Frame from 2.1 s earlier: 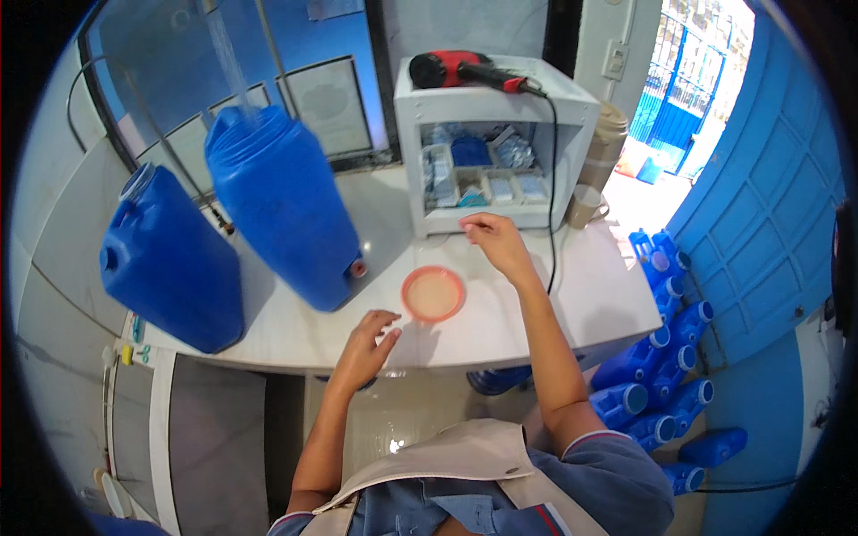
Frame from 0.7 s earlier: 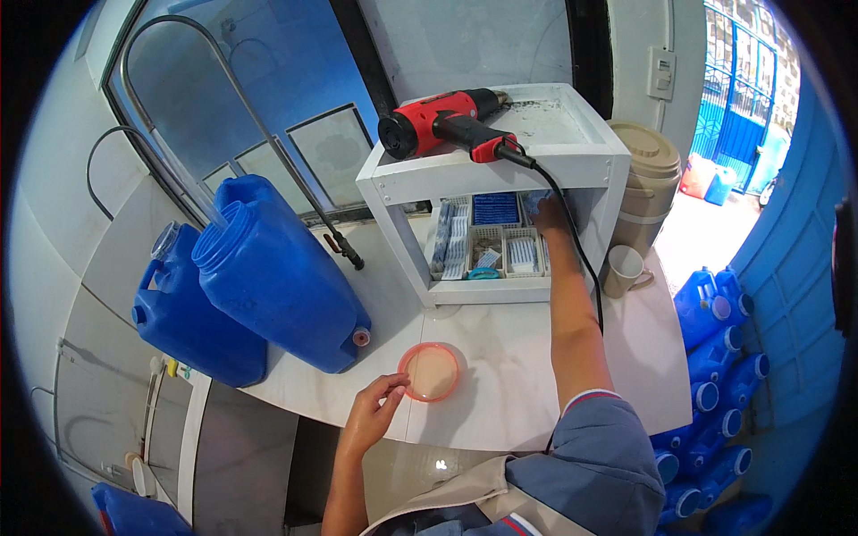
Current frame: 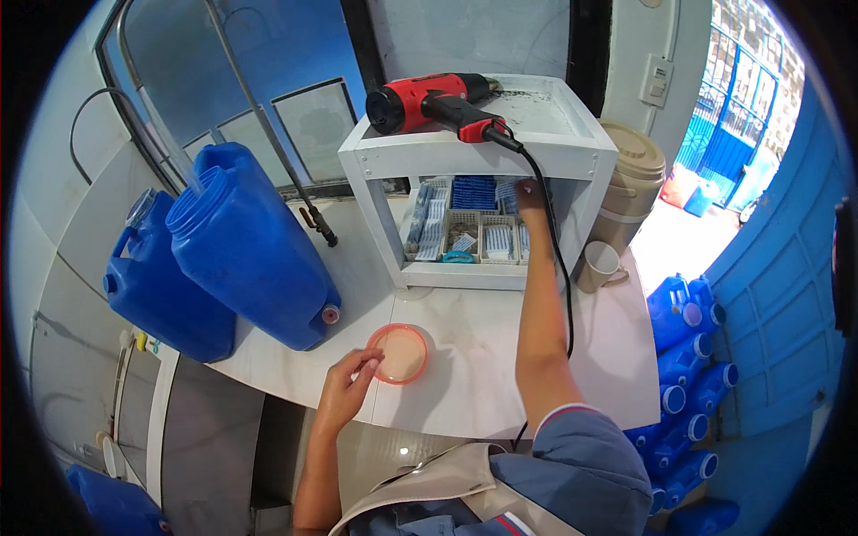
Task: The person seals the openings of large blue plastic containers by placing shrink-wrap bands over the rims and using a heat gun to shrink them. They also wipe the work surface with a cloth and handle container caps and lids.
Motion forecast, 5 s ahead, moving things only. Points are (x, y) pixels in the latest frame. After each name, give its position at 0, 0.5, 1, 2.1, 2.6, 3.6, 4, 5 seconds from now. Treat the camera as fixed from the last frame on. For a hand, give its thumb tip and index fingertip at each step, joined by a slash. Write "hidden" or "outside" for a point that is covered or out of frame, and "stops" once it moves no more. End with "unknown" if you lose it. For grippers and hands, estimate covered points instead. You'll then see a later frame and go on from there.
red and black heat gun: (426, 102) (426, 102) (426, 102) (446, 56) (265, 387) (354, 449) (583, 439) (526, 348)
small printed shrink band: hidden (373, 299) (341, 311) (108, 296) (111, 283) (100, 300) stops
left hand: (374, 360)/(378, 352) (365, 295)/(365, 293) (336, 311)/(332, 309) (102, 291)/(108, 290) (114, 273)/(109, 269) (118, 308)/(111, 299) (343, 241)/(334, 220) (358, 245)/(340, 228)
right hand: (512, 186)/(512, 190) (384, 274)/(374, 282) (349, 306)/(344, 300) (467, 111)/(484, 111) (293, 468)/(295, 409) (355, 505)/(355, 473) (545, 495)/(549, 467) (522, 421)/(505, 392)

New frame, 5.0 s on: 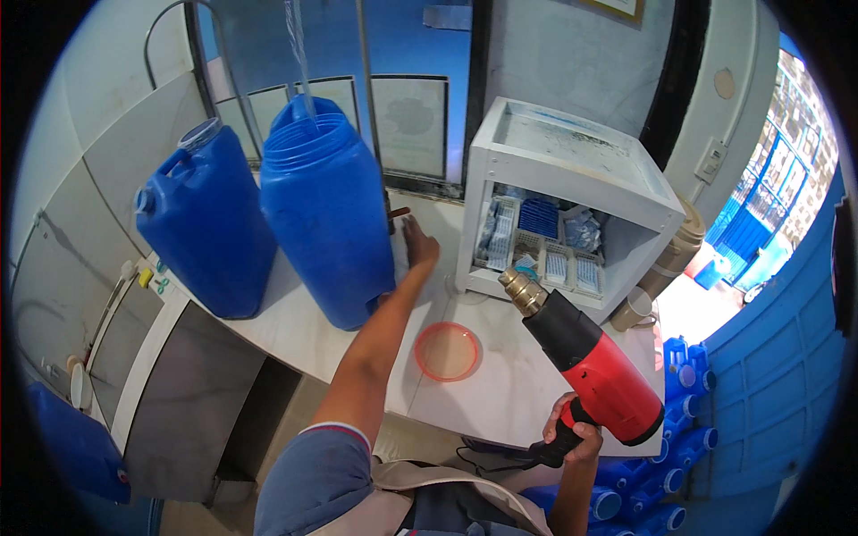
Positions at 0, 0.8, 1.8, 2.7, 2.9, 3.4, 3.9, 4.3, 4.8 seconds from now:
red and black heat gun: (593, 364) (213, 267) (157, 222) (236, 275) (392, 358) (581, 115) (559, 136) stops
small printed shrink band: (143, 200) (156, 189) (160, 187) (160, 187) (160, 187) (160, 187) (160, 187) (160, 187) (221, 167)
blue container with blue lid: (208, 225) (208, 225) (208, 225) (208, 225) (208, 225) (208, 225) (208, 225) (208, 225) (242, 223)
left hand: (430, 240)/(416, 218) (176, 190)/(150, 179) (181, 196)/(145, 191) (145, 202)/(136, 179) (175, 185)/(164, 163) (247, 230)/(244, 201) (212, 263)/(213, 238) (137, 255)/(135, 241) (225, 297)/(239, 303)
right hand: (579, 427)/(565, 401) (207, 328)/(222, 304) (152, 277)/(176, 263) (223, 340)/(236, 320) (365, 429)/(385, 398) (598, 153)/(609, 137) (541, 112)/(555, 90) (178, 155)/(199, 160) (211, 153)/(224, 149)

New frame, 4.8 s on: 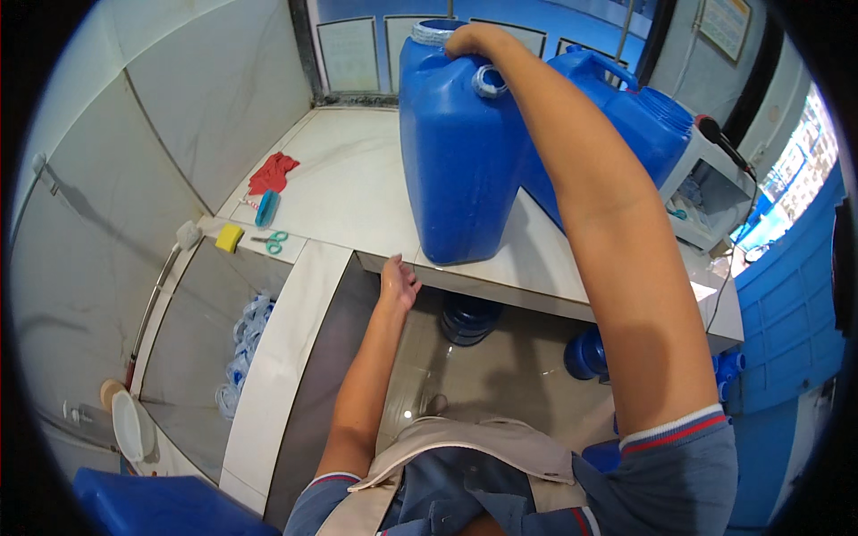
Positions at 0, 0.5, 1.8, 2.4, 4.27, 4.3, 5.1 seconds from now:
small printed shrink band: (491, 82) (492, 123) (542, 499) outside hidden hidden hidden
blue container with blue lid: (460, 154) (466, 192) (471, 368) (512, 490) (553, 510) (553, 510) hidden
left hand: (395, 252)/(403, 258) (413, 261)/(437, 266) (422, 340)/(445, 355) (493, 392)/(488, 405) (573, 383)/(570, 377) (574, 375)/(572, 370) (139, 496)/(125, 465)
right hand: (452, 62)/(453, 62) (440, 87)/(444, 91) (509, 441)/(511, 439) (505, 509)/(509, 503) (602, 462)/(599, 459) (608, 449)/(604, 446) (367, 400)/(352, 402)

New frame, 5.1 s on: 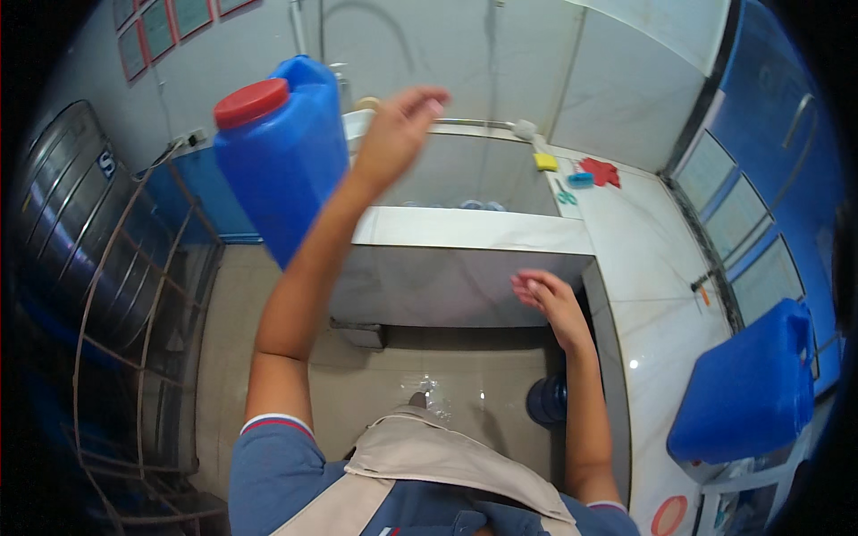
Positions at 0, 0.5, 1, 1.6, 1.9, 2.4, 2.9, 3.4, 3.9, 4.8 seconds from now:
blue container with small blue cap and red spigot: (284, 163) (270, 168) (386, 86) (627, 170) (658, 166) (677, 160) (694, 176) (681, 258) (688, 263) (701, 238)
red screw lid: (251, 103) (236, 102) (466, 107) (655, 303) (677, 301) (679, 312) (668, 374) stops
left hand: (435, 104)/(444, 98) (259, 57)/(268, 78) outside (695, 273)/(688, 273) (704, 282)/(698, 275) (707, 263)/(712, 254) (741, 138)/(735, 143) (736, 164)/(736, 183) (740, 164)/(737, 190) (713, 270)/(714, 273)
right hand: (530, 281)/(518, 275) (256, 92)/(287, 73) (517, 107)/(517, 58) (682, 275)/(669, 282) (661, 297)/(700, 295) (665, 310)/(700, 312) (647, 379)/(683, 391) (705, 320)/(699, 321) (715, 294)/(709, 292) (686, 334)/(684, 327)

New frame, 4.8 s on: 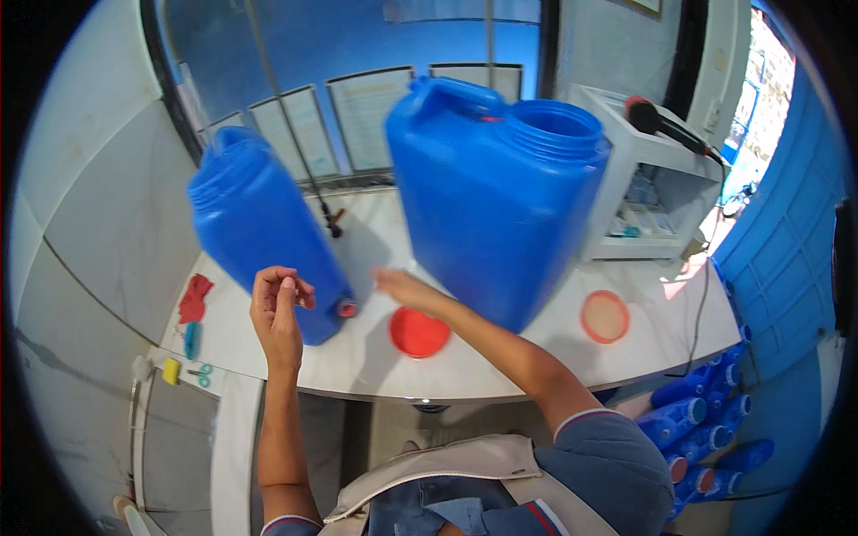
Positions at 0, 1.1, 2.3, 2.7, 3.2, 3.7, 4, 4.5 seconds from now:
translucent pink lid: (605, 316) (605, 316) (568, 334) (441, 409) (144, 413) (139, 408) (134, 414) (133, 426)
left hand: (290, 275)/(297, 270) (451, 331)/(439, 315) (583, 369)/(555, 307) (414, 415)/(397, 405) (129, 421)/(130, 413) (152, 412)/(153, 407) (146, 418)/(145, 413) (125, 412)/(131, 409)
right hand: (383, 286)/(377, 277) (515, 165)/(494, 174) (588, 310)/(577, 310) (457, 365)/(436, 375) (295, 440)/(287, 436) (245, 442)/(244, 443) (162, 420)/(167, 426) (114, 412)/(115, 413)

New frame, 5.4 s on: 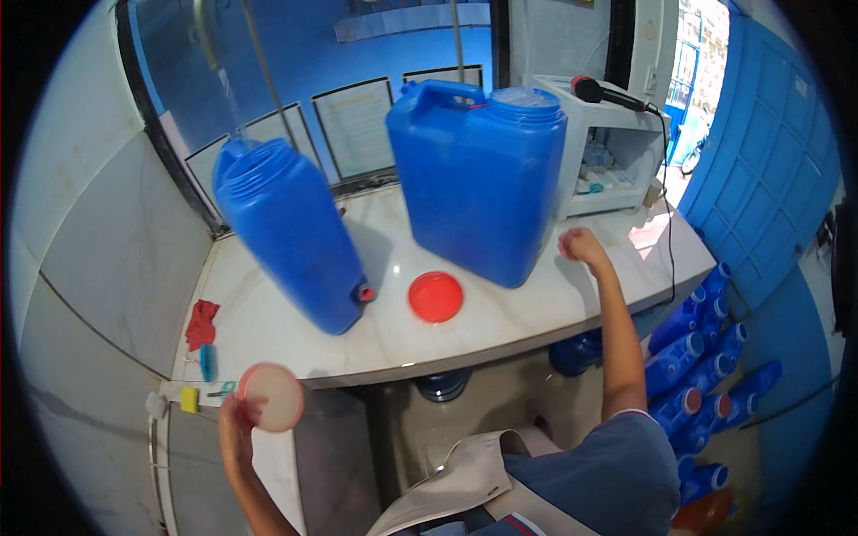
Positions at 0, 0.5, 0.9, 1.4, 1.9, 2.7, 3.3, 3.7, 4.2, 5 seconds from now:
red screw lid: (436, 296) (436, 296) (436, 296) (436, 296) (436, 296) (436, 296) (436, 296) (436, 296) (456, 291) (477, 264)
translucent pink lid: (269, 398) (465, 264) (466, 249) (485, 135) (538, 102) (506, 109) stops
left hand: (240, 392)/(251, 393) (444, 282)/(437, 273) (448, 258)/(442, 254) (474, 126)/(427, 132) (524, 94)/(498, 88) (427, 106)/(393, 117) (485, 96)/(440, 103) (488, 105)/(473, 107) (450, 249)/(429, 238) (587, 224)/(584, 213)
right hand: (556, 238)/(553, 244) (477, 170)/(470, 170) (489, 196)/(484, 191) (509, 121)/(496, 120) (515, 83)/(487, 87) (551, 82)/(530, 101) (508, 77)/(490, 91) (500, 85)/(479, 91) (582, 142)/(573, 137) (599, 166)/(596, 168)

